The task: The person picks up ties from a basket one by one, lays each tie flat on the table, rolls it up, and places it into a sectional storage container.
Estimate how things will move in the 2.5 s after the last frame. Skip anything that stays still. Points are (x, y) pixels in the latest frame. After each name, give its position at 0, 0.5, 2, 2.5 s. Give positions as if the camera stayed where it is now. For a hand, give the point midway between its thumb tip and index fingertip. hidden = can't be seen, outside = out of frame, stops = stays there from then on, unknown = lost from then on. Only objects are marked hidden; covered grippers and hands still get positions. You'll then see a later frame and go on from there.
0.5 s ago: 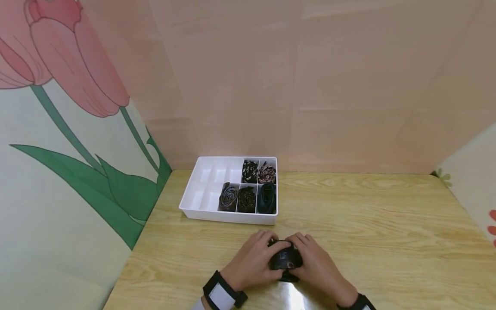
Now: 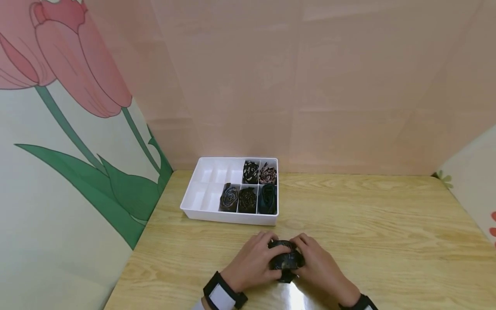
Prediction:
dark navy floral patterned tie: (285, 260) (285, 260) (277, 249) hidden
left hand: (300, 261) (294, 245) (294, 250) unknown

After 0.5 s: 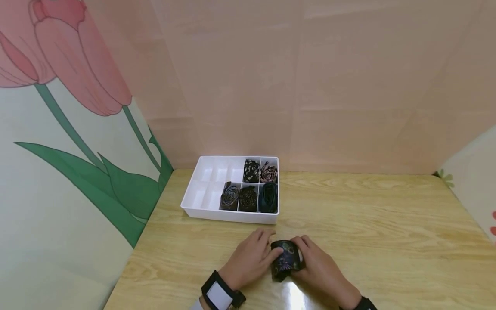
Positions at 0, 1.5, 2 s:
dark navy floral patterned tie: (285, 259) (278, 248) hidden
right hand: (302, 258) (297, 249) unknown

